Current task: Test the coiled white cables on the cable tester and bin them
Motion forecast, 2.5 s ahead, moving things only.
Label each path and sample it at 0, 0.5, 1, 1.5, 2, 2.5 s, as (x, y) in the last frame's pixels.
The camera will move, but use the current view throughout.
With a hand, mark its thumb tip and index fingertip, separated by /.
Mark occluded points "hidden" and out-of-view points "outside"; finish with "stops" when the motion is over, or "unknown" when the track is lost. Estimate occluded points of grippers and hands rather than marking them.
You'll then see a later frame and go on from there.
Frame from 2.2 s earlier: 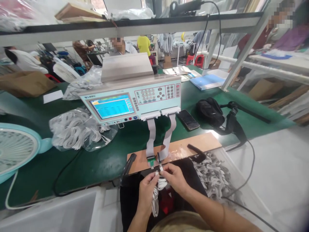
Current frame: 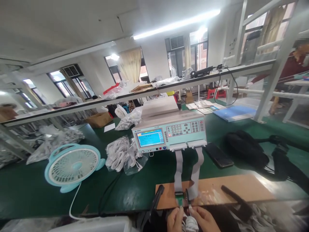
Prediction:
coiled white cable: (191, 224) outside hidden hidden hidden hidden
left hand: (182, 207)/(184, 221) (186, 214)/(193, 226) (203, 231)/(199, 229) outside (191, 219)/(192, 228) (185, 216)/(186, 226)
right hand: (191, 209)/(188, 217) (211, 225)/outside outside outside (195, 217)/(195, 220) (192, 211)/(193, 217)

